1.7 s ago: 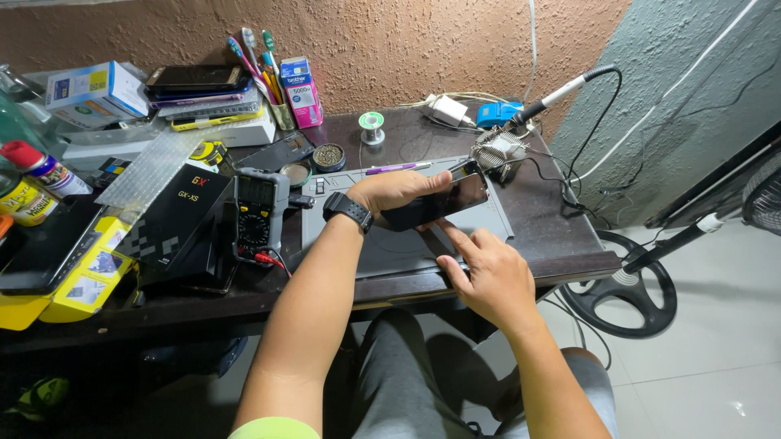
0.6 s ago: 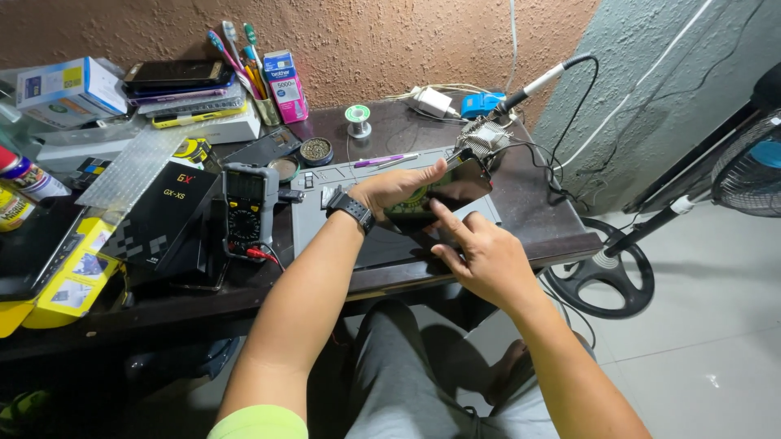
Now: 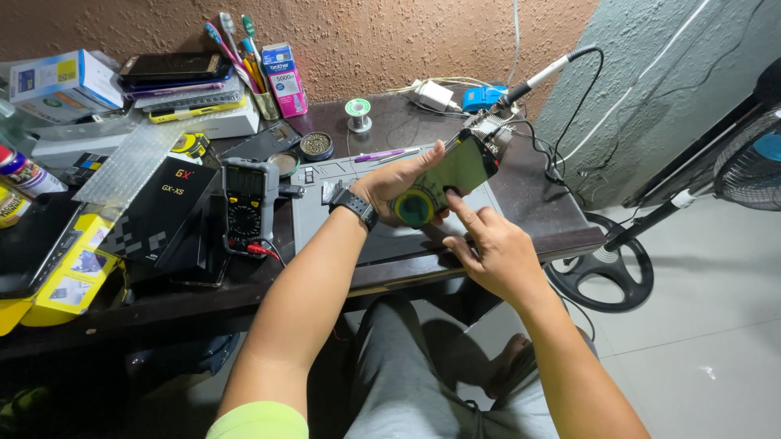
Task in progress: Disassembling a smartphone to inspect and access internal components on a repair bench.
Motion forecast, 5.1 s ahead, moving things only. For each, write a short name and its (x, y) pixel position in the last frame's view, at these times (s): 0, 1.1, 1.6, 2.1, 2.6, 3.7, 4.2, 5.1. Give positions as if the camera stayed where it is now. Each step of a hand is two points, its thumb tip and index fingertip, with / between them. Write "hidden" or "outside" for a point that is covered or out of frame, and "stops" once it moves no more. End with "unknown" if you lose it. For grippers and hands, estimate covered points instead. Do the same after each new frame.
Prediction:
black smartphone: (444, 182) (441, 165) (440, 165) (441, 167) (440, 161) (434, 155) stops
black charging cable: (515, 121) (495, 90) (492, 90) (495, 89) (492, 78) (472, 69) stops
left hand: (440, 150)/(467, 186) (428, 125)/(462, 177) (426, 126)/(463, 174) (424, 129)/(464, 176) (420, 125)/(461, 173) (411, 116)/(462, 158) (412, 120)/(465, 158) (413, 113)/(459, 163)
right hand: (448, 240)/(448, 192) (435, 254)/(418, 221) (426, 250)/(411, 217) (473, 211)/(492, 153) (464, 225)/(486, 174) (433, 250)/(425, 214) (414, 245)/(409, 207) (420, 243)/(415, 201)

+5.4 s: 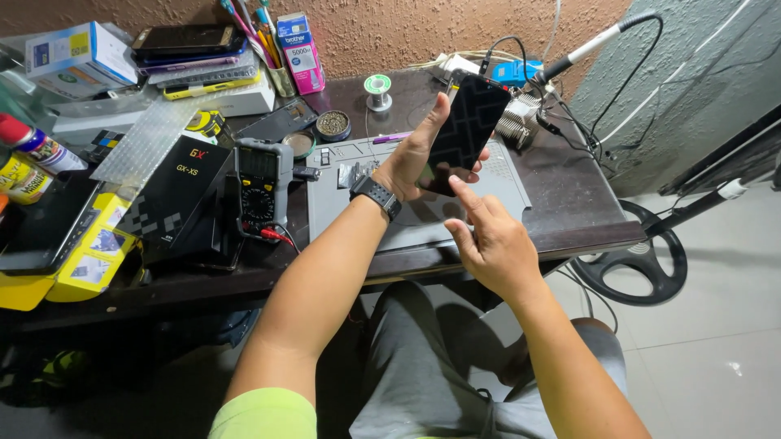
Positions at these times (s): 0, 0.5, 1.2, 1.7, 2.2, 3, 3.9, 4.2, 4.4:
right hand: (450, 224)/(451, 180) (441, 231)/(435, 194) (437, 233)/(435, 197) (436, 233)/(437, 192) (436, 233)/(435, 193) (436, 232)/(433, 186) (437, 236)/(432, 192) (441, 231)/(443, 187) (440, 229)/(444, 182)

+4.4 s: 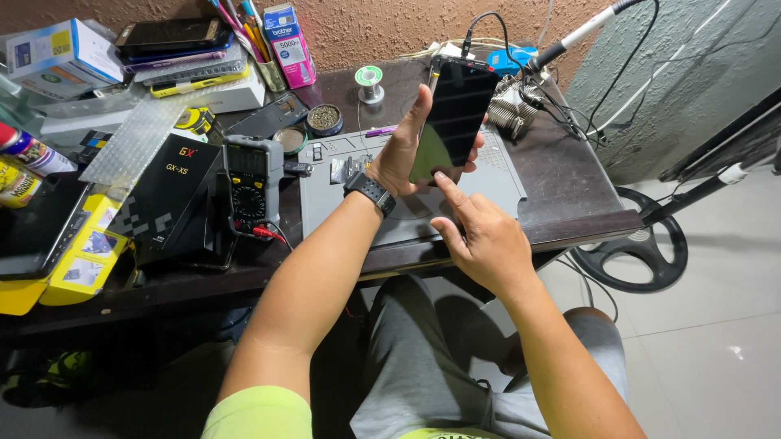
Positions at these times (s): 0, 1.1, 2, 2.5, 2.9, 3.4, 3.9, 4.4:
right hand: (435, 221)/(438, 173) (439, 222)/(441, 183) (439, 226)/(435, 191) (439, 226)/(436, 191) (439, 225)/(435, 193) (436, 225)/(435, 188) stops

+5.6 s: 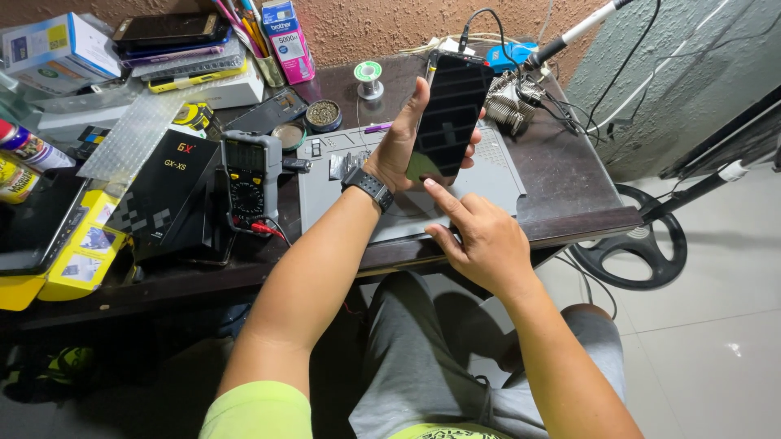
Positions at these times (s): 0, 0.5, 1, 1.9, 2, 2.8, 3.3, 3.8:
black charging cable: (488, 10) (490, 11) (491, 11) (492, 11) (493, 12) (508, 19) (517, 28) (519, 33)
left hand: (419, 81)/(483, 115) (420, 81)/(482, 117) (420, 84)/(483, 118) (420, 78)/(480, 126) (420, 78)/(479, 125) (430, 83)/(484, 131) (430, 92)/(484, 130) (437, 100)/(484, 135)
right hand: (429, 227)/(430, 184) (427, 225)/(432, 178) (430, 229)/(428, 190) (430, 228)/(441, 171) (429, 227)/(442, 169) (486, 188)/(495, 144) (524, 131)/(517, 103) (512, 147)/(507, 114)

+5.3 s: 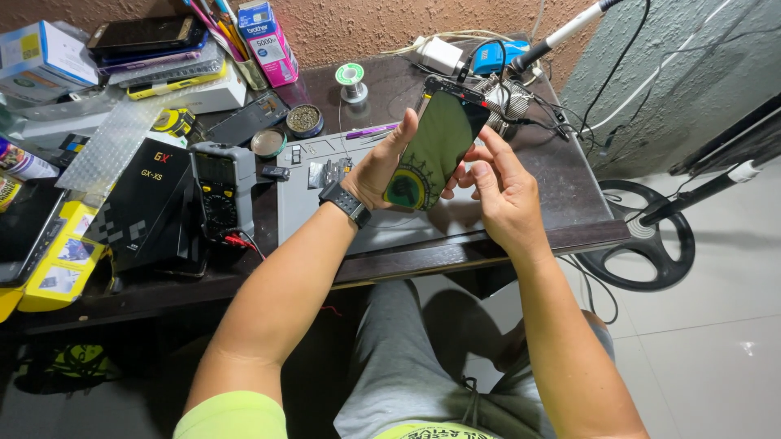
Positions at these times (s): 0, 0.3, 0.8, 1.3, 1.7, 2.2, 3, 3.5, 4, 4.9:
black smartphone: (436, 145) (435, 145) (437, 143) (437, 146) (434, 148) (432, 149) (451, 134) (462, 150) (462, 157) (467, 164)
black charging cable: (495, 39) (494, 38) (495, 39) (501, 42) (501, 45) (502, 47) (506, 95) (541, 103) (548, 115) (551, 118)
left hand: (409, 103)/(470, 142) (409, 104)/(468, 140) (406, 106)/(467, 143) (416, 116)/(466, 148) (411, 115)/(464, 149) (405, 112)/(463, 149) (459, 151)/(449, 168) (472, 186)/(458, 128) (474, 197)/(469, 134) (476, 205)/(473, 143)
right hand: (482, 164)/(481, 127) (480, 165)/(479, 129) (474, 167)/(479, 130) (474, 168)/(481, 133) (471, 169)/(477, 136) (470, 171)/(475, 137) (479, 164)/(498, 126) (474, 167)/(502, 116) (470, 178)/(497, 123) (470, 164)/(494, 128)

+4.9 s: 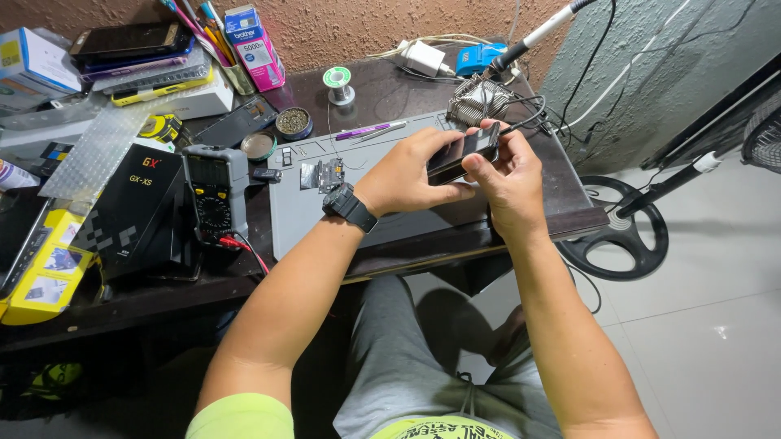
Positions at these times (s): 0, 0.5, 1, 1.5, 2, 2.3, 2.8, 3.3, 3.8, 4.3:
black smartphone: (461, 156) (454, 162) (452, 163) (448, 161) (449, 162) (451, 163) (451, 161) (451, 164) (444, 159) (445, 168)
black charging cable: (539, 110) (534, 107) (533, 104) (535, 117) (538, 117) (542, 118) (542, 117) (557, 117) (697, 107) (637, 197)
left hand: (472, 194)/(466, 136) (459, 202)/(459, 150) (457, 207)/(455, 154) (453, 203)/(449, 144) (453, 203)/(451, 145) (454, 205)/(452, 145) (456, 204)/(452, 143) (454, 207)/(452, 146) (453, 199)/(449, 140) (451, 207)/(451, 150)
right hand: (465, 156)/(485, 122) (461, 162)/(479, 126) (462, 164)/(478, 124) (512, 137)/(502, 112) (494, 149)/(499, 133) (499, 144)/(500, 137) (499, 139)/(497, 139) (519, 132)/(515, 141) (680, 143)/(664, 146) (635, 200)/(632, 197)

